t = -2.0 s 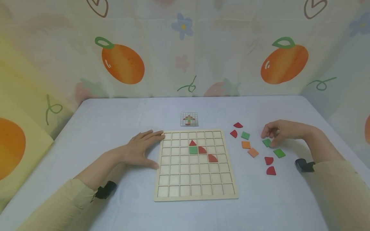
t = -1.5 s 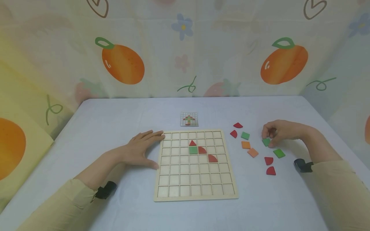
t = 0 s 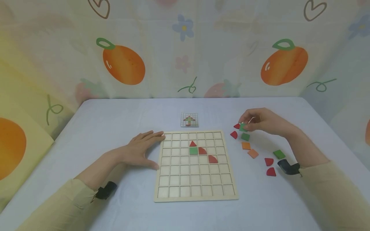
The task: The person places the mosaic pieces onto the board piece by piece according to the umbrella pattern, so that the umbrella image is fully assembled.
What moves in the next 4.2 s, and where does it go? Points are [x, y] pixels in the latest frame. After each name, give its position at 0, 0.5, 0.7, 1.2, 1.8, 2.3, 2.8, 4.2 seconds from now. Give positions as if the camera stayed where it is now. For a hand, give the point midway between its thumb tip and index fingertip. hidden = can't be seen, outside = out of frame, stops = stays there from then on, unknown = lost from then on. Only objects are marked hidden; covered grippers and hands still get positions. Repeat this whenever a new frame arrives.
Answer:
green square tile: [243, 127] [225, 134] [219, 138] [210, 146] [204, 158] stops
right hand: [238, 126] [220, 133] [215, 136] [206, 144] [200, 155] [200, 156] [200, 156] [223, 132]

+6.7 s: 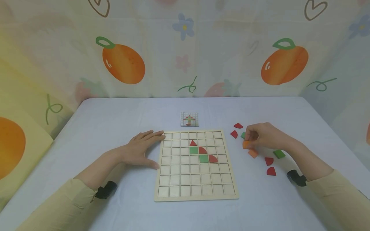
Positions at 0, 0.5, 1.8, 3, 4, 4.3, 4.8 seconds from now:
orange square tile: [246, 144] [245, 139] [201, 148] [195, 159] stops
right hand: [243, 144] [240, 140] [198, 147] [192, 157] [199, 145] [208, 140] [229, 133]

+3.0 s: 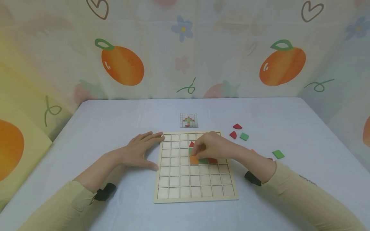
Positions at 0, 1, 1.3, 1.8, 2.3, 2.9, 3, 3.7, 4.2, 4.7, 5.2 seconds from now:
green square tile: [245, 137] [245, 137] [245, 137] [245, 137] [245, 137] [245, 137] [245, 137] [244, 136] [243, 136] [241, 132] [226, 127]
right hand: [192, 158] [198, 146] [207, 141] [228, 134] [239, 131] [241, 133] [241, 133] [240, 137] [241, 137] [238, 130] [223, 128]

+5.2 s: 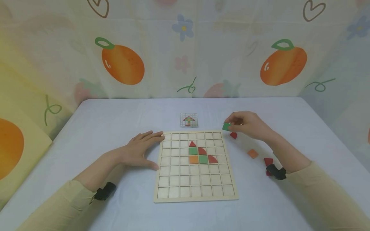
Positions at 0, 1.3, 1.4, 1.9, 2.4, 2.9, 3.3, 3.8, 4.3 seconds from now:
green square tile: [227, 126] [185, 152] [185, 153] [185, 158] stops
right hand: [223, 127] [183, 148] [183, 150] [183, 155] [182, 156] [186, 148] [200, 130] [215, 118] [229, 117]

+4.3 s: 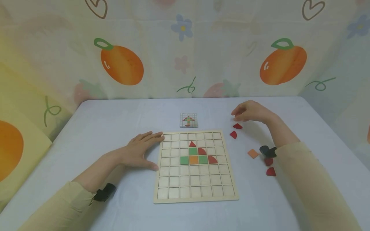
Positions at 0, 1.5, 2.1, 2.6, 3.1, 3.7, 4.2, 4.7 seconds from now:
red quarter-circle tile: [238, 126] [237, 126] [236, 120] [225, 120] [211, 122] [193, 128] [182, 137] [184, 152]
right hand: [229, 117] [234, 126] [231, 121] [219, 119] [206, 119] [190, 125] [180, 135] [181, 148]

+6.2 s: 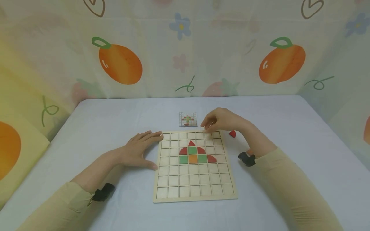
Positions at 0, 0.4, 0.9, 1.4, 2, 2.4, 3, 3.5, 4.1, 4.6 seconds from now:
red quarter-circle tile: [232, 134] [232, 134] [232, 134] [232, 133] [233, 132] [232, 131] [215, 125] [197, 129] [180, 141] [174, 152]
right hand: [201, 130] [214, 128] [226, 132] [228, 134] [229, 134] [228, 134] [208, 127] [190, 131] [175, 139] [171, 148]

